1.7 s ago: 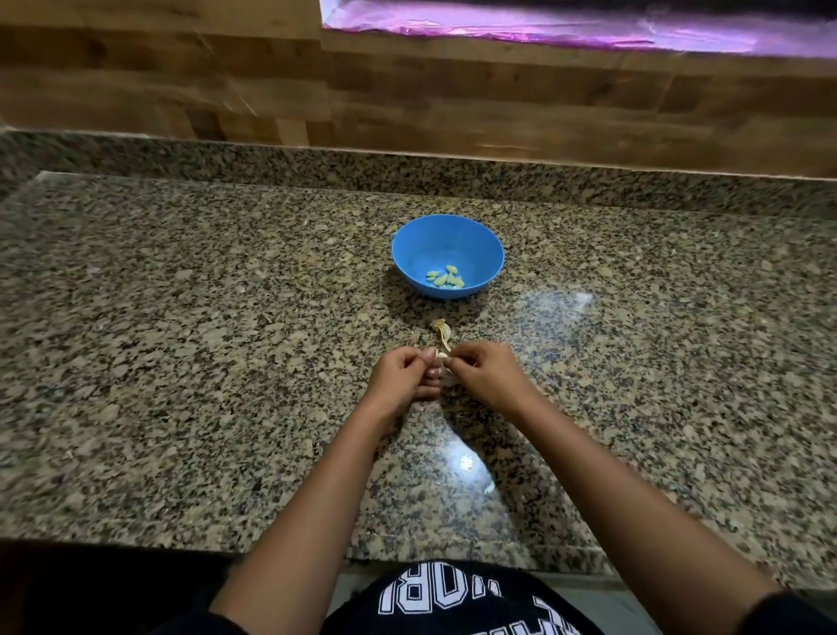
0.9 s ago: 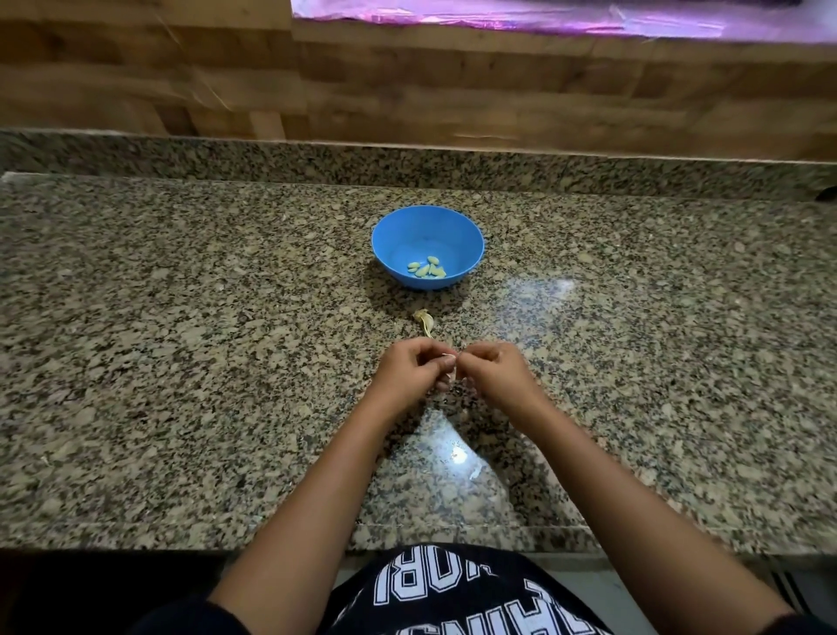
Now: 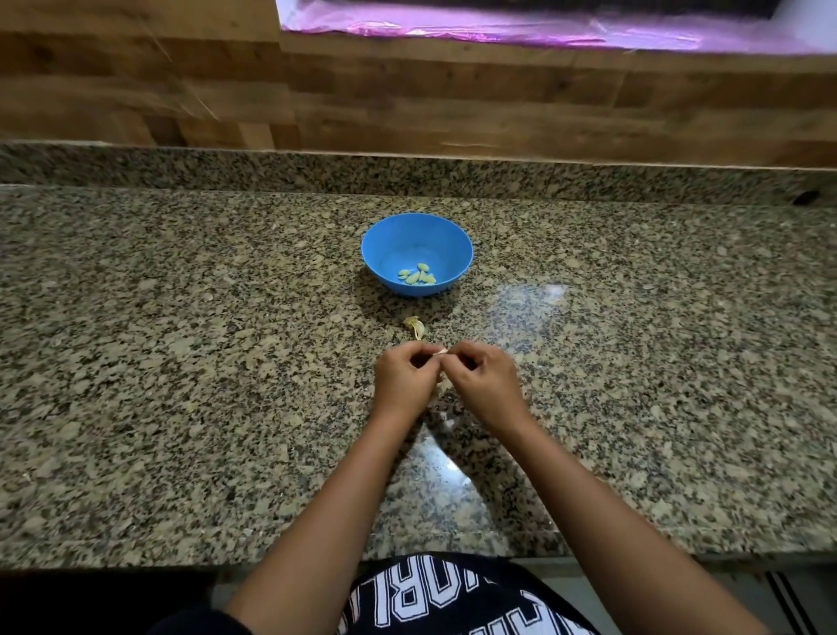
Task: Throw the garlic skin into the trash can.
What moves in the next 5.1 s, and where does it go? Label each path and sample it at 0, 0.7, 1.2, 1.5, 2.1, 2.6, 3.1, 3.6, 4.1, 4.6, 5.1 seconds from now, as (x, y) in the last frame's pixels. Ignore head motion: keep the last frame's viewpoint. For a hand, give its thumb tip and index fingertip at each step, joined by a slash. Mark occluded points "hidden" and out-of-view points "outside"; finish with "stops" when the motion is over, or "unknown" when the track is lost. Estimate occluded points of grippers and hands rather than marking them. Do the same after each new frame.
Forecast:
small garlic clove: (442, 352) (445, 346) (454, 347) (452, 353) (450, 355) (466, 344) (476, 340) (478, 341) stops
left hand: (439, 356)/(442, 351) (445, 352)/(450, 356) (451, 347)/(450, 349) (449, 354)/(450, 356) (444, 354)/(448, 361) (462, 345)/(466, 345) (473, 345)/(471, 344) (475, 337)/(473, 337) (479, 336)/(475, 321) (487, 341)/(486, 313) (452, 336)/(454, 330)
right hand: (444, 358)/(440, 373) (449, 348)/(446, 342) (452, 349)/(452, 349) (452, 358)/(451, 362) (456, 357)/(446, 357) (470, 350)/(465, 347) (485, 342)/(479, 339) (481, 342)/(499, 328) (486, 336)/(512, 324) (491, 344)/(516, 330) (490, 332)/(480, 348)

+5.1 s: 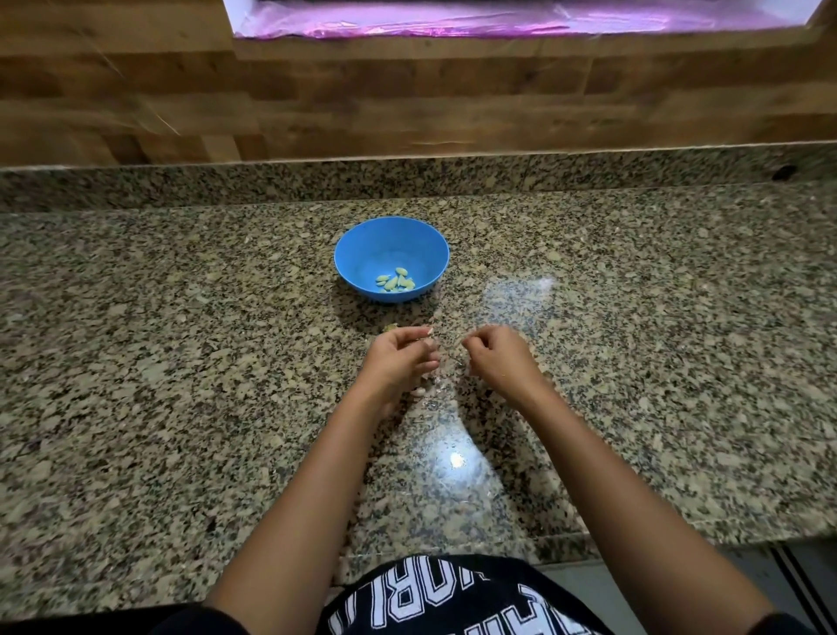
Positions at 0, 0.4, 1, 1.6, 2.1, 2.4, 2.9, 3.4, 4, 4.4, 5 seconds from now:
small garlic clove: (466, 343) (448, 350) (430, 365) (440, 348) (437, 342) (439, 342) (444, 341) (465, 336) (455, 335) (448, 337) (446, 338)
left hand: (432, 343)/(434, 336) (438, 348)/(427, 346) (426, 374)/(427, 359) (440, 348)/(438, 351) (437, 341)/(435, 343) (437, 344)/(436, 345) (443, 342)/(441, 343) (429, 344)/(433, 342) (450, 335)/(447, 334) (446, 336)/(444, 338) (445, 341)/(445, 342)
right hand: (471, 336)/(462, 352) (455, 343)/(464, 347) (434, 365)/(427, 363) (443, 353)/(438, 345) (437, 347)/(433, 339) (445, 349)/(437, 344) (445, 347)/(444, 341) (467, 336)/(465, 324) (455, 343)/(461, 331) (447, 342)/(448, 337) (442, 346)/(445, 341)

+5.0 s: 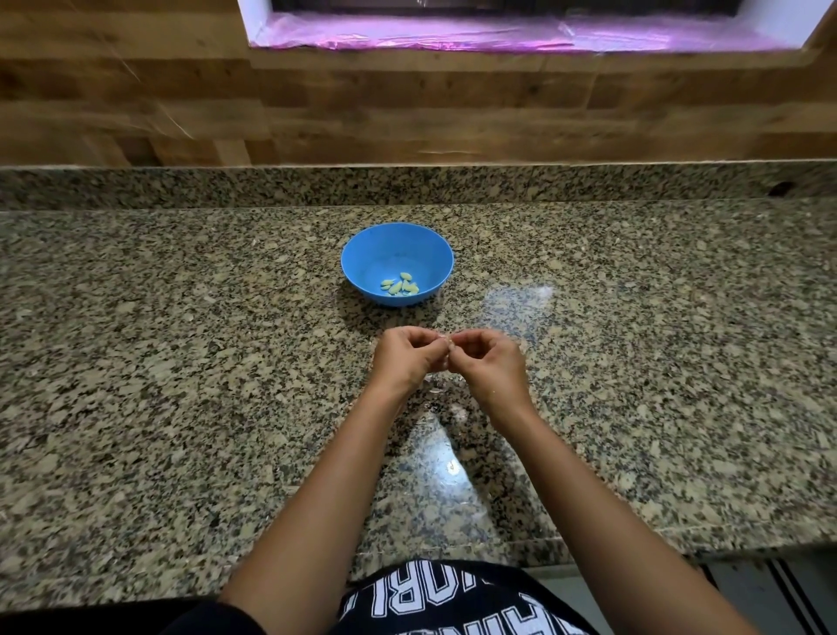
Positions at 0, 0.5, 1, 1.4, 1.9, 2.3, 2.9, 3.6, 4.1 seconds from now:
small garlic clove: (450, 342) (460, 342) (473, 348) (466, 344) (467, 344) (452, 349) (409, 355) (363, 361) (363, 361)
papery garlic skin scraps: hidden hidden (449, 379) (449, 379) (449, 379) (449, 379) (449, 379) (488, 376) (499, 388)
left hand: (448, 345)/(448, 346) (460, 336)/(456, 347) (441, 349)/(447, 346) (461, 344)/(458, 342) (450, 345)/(447, 346) (448, 348)/(455, 353) (375, 366)/(374, 342) (493, 413)/(447, 351) (444, 409)/(458, 394)
right hand: (446, 349)/(448, 344) (458, 344)/(457, 340) (477, 351)/(468, 342) (467, 349)/(474, 339) (467, 347)/(470, 337) (455, 357)/(463, 341) (410, 405)/(457, 347) (500, 378)/(485, 367) (479, 387)/(475, 377)

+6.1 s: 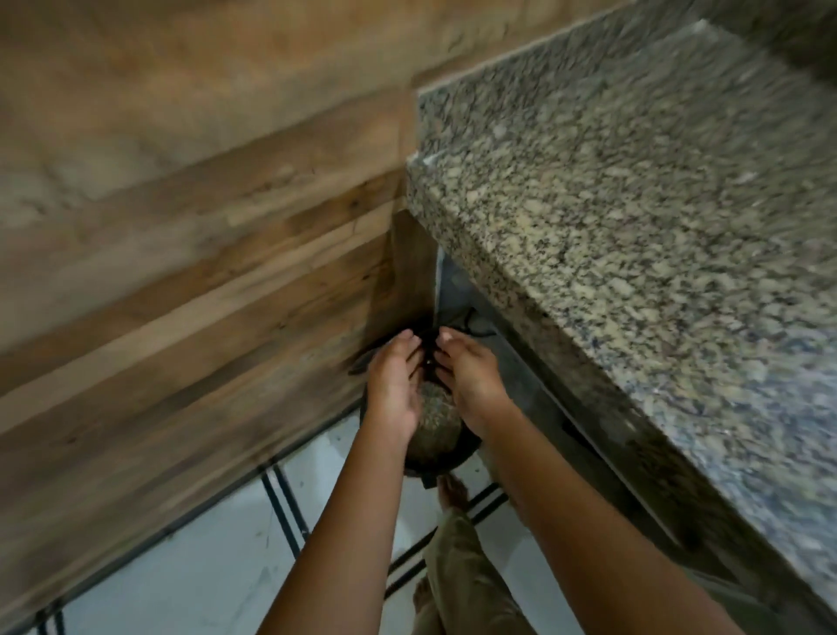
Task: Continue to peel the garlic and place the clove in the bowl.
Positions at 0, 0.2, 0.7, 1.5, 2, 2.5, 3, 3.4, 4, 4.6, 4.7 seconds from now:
left hand: (412, 340)/(413, 336) (493, 313)/(483, 294) outside outside outside outside outside outside outside outside outside
right hand: (440, 337)/(435, 330) (554, 311)/(546, 300) outside outside outside outside outside outside outside outside outside

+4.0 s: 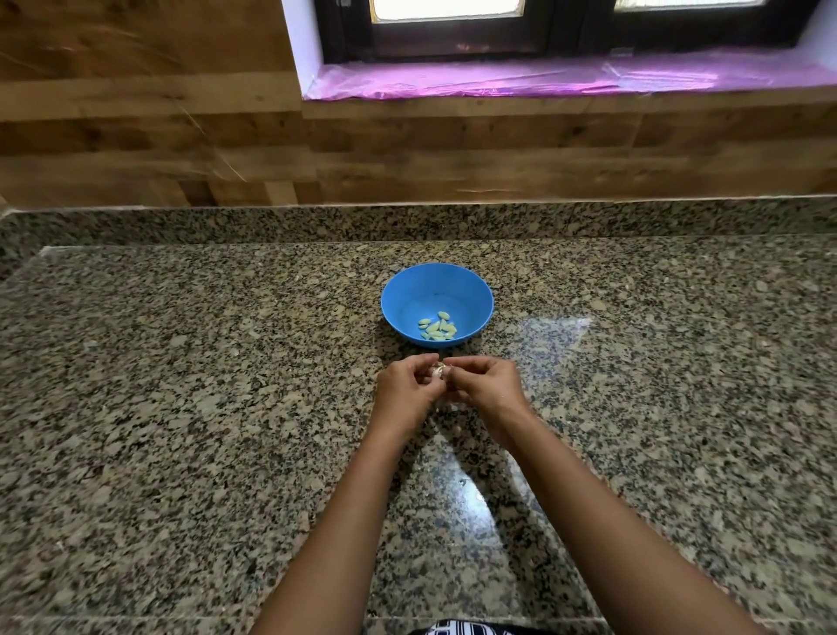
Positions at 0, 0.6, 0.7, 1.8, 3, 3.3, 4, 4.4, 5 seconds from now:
garlic bulb remnant with stalk: (439, 374) (420, 386) stops
pale garlic clove: (437, 372) (404, 376) (397, 378) (470, 411) (488, 393) (488, 391) (484, 389) (484, 392) (483, 405)
left hand: (446, 371)/(435, 349) (404, 377)/(404, 370) (398, 376)/(400, 368) (462, 412)/(466, 394) (483, 386)/(485, 394) (483, 380)/(482, 394) (479, 372)/(487, 392) (477, 383)/(485, 400) (475, 393)/(486, 416)
right hand: (442, 371)/(440, 365) (427, 375)/(424, 373) (430, 374)/(426, 374) (474, 413)/(481, 411) (493, 392)/(489, 393) (492, 392)/(482, 403) (481, 388)/(482, 408) (481, 393)/(480, 411) (487, 409)/(484, 427)

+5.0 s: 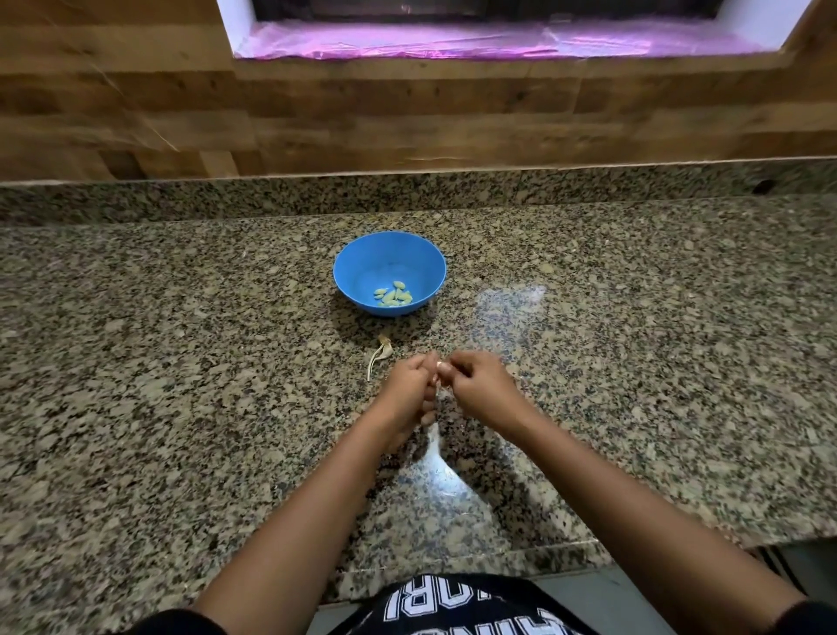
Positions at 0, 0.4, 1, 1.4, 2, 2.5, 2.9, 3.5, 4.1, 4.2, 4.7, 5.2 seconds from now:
left hand: (432, 355)/(442, 376) (444, 361)/(456, 381) (428, 359)/(444, 378) (437, 388)/(440, 390) (432, 365)/(431, 368) (436, 365)/(439, 376) (438, 364)/(433, 371) (428, 351)/(434, 358) (444, 366)/(442, 370) (441, 365)/(441, 371) (436, 367)/(444, 372) (439, 369)/(436, 359)
right hand: (443, 369)/(441, 386) (447, 371)/(438, 380) (446, 370)/(432, 375) (449, 370)/(443, 364) (440, 374)/(437, 374) (448, 370)/(438, 358) (443, 369)/(440, 367) (453, 362)/(442, 363) (451, 365)/(449, 360) (450, 365)/(447, 360) (453, 363)/(449, 354) (455, 370)/(440, 355)

